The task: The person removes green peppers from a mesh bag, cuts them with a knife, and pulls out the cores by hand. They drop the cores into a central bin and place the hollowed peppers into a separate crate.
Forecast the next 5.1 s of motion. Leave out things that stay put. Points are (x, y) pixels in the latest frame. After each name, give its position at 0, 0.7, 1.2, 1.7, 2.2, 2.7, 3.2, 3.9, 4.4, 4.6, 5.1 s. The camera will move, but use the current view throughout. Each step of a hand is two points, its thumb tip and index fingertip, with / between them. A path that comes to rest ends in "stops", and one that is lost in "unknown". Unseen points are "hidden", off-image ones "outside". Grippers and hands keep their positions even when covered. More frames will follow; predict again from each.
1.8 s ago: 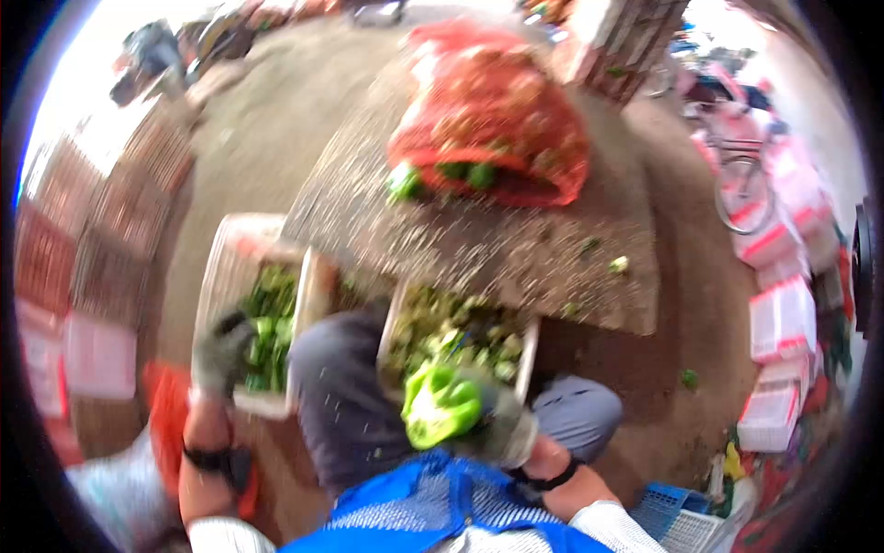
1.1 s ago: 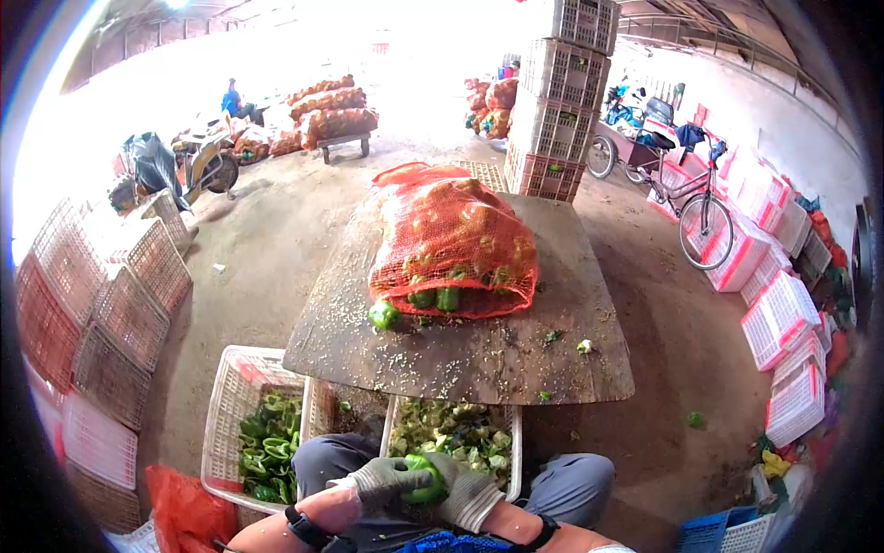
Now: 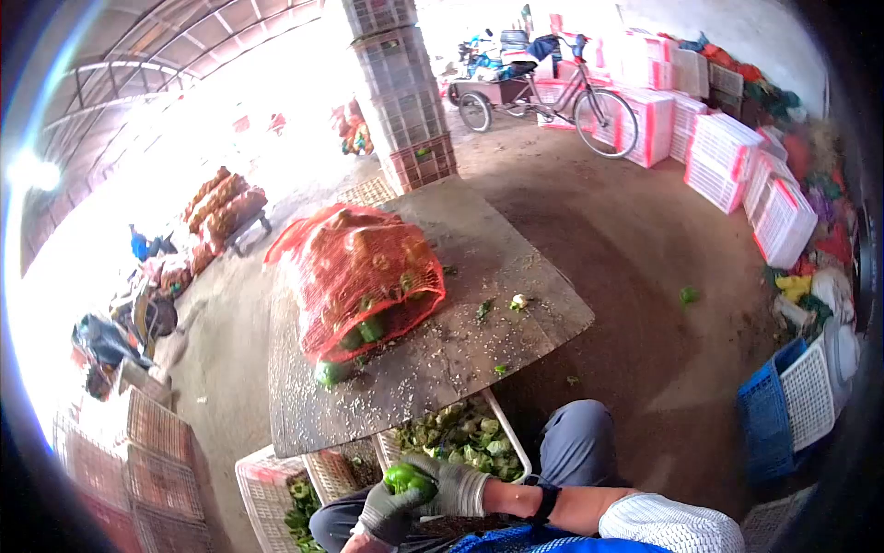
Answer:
green bell pepper: (330, 371) (330, 371) (330, 371) (330, 371) (330, 371) (330, 371) (330, 371) (336, 370) (411, 438) (433, 465) (417, 490)
large pale green pepper half: (407, 481) (453, 488) (454, 489) (453, 488) (453, 475) (440, 459) (264, 525) hidden hidden hidden hidden
curved knife: hidden hidden hidden hidden (463, 442) (450, 429) (380, 464) (435, 405) (436, 410) (458, 417) (442, 459)
left hand: (420, 491)/(419, 476) (461, 495)/(454, 484) (462, 501)/(451, 482) (424, 498)/(449, 484) (438, 503)/(451, 472) (436, 499)/(398, 443) (283, 530)/(257, 523) (340, 386)/(339, 363) (425, 450)/(400, 418) (421, 471)/(430, 445) (429, 495)/(409, 469)
right hand: (411, 512)/(399, 468) (465, 516)/(447, 498) (455, 510)/(436, 493) (449, 499)/(430, 481) (453, 494)/(445, 460) (437, 469)/(442, 445) (371, 495)/(364, 484) (418, 426)/(423, 408) (420, 429)/(418, 425) (437, 438)/(433, 440) (436, 472)/(428, 465)

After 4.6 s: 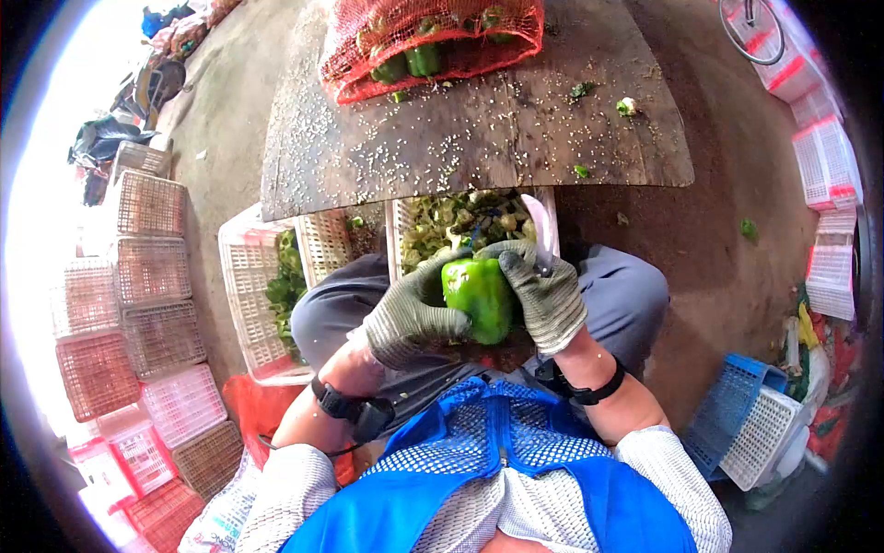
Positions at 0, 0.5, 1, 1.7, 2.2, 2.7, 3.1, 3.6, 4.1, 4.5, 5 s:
green bell pepper: (478, 296) (439, 327) (441, 334) (420, 300) (437, 292) (353, 219) (439, 281) (439, 313) (454, 348) (391, 344) (308, 400)
hollow green pepper half: hidden hidden hidden hidden hidden hidden hidden hidden hidden (473, 332) (281, 348)
curved knife: (541, 234) (490, 286) (447, 329) (478, 279) (468, 299) (421, 297) (506, 276) (468, 311) (494, 300) (504, 271) (295, 320)
pale pepper core: hidden hidden hidden hidden hidden hidden hidden hidden hidden (382, 341) (302, 399)
left hand: (468, 321)/(481, 259) (463, 354)/(438, 289) (466, 349)/(469, 319) (440, 317)/(406, 271) (470, 319)/(427, 260) (320, 236)/(342, 205) (437, 320)/(423, 234) (430, 304)/(436, 282) (445, 331)/(458, 338) (361, 299)/(404, 319) (267, 381)/(298, 374)
right hand: (500, 258)/(489, 254) (477, 308)/(469, 291) (477, 328)/(475, 312) (471, 299)/(465, 296) (445, 332)/(447, 306) (424, 321)/(422, 317) (466, 316)/(479, 242) (442, 351)/(458, 289) (475, 353)/(469, 308) (477, 323)/(458, 300) (291, 367)/(277, 322)

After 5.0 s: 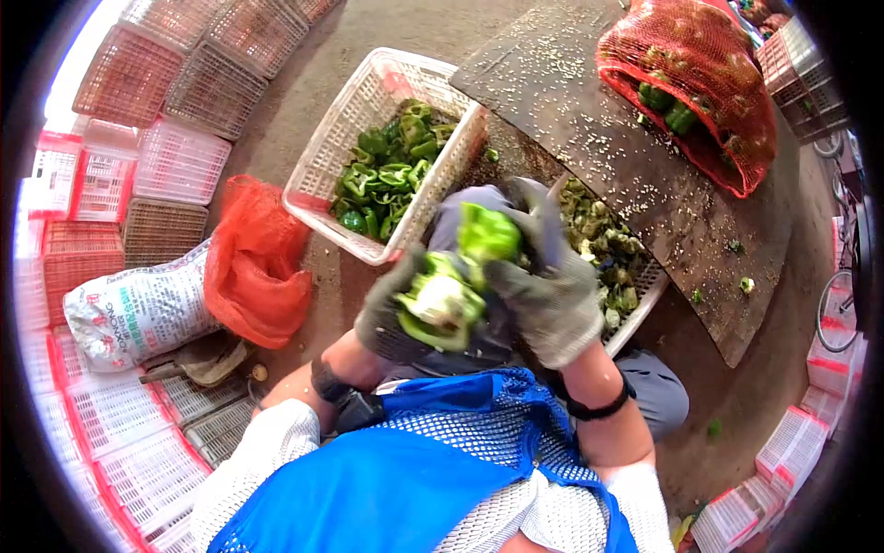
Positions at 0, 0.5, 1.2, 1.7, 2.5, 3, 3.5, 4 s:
green bell pepper: (439, 301) (386, 196) (548, 289) (627, 294) (658, 352) (636, 389) (659, 349) (402, 235)
curved knife: (547, 229) (452, 193) (589, 255) (674, 308) (661, 360) (649, 398) (688, 349) hidden
pale pepper core: (439, 297) (382, 186) hidden hidden hidden (630, 371) hidden hidden
left hand: (408, 244)/(460, 269) (345, 175)/(382, 160) (536, 280)/(560, 271) (613, 318)/(625, 267) (666, 387)/(663, 363) (613, 415)/(625, 400) (607, 360)/(645, 287) (406, 277)/(411, 248)
right hand: (488, 264)/(506, 206) (403, 239)/(433, 165) (552, 283)/(579, 225) (639, 326)/(675, 276) (617, 365)/(675, 321) (598, 406)/(651, 361) (624, 361)/(649, 325) (456, 308)/(480, 244)

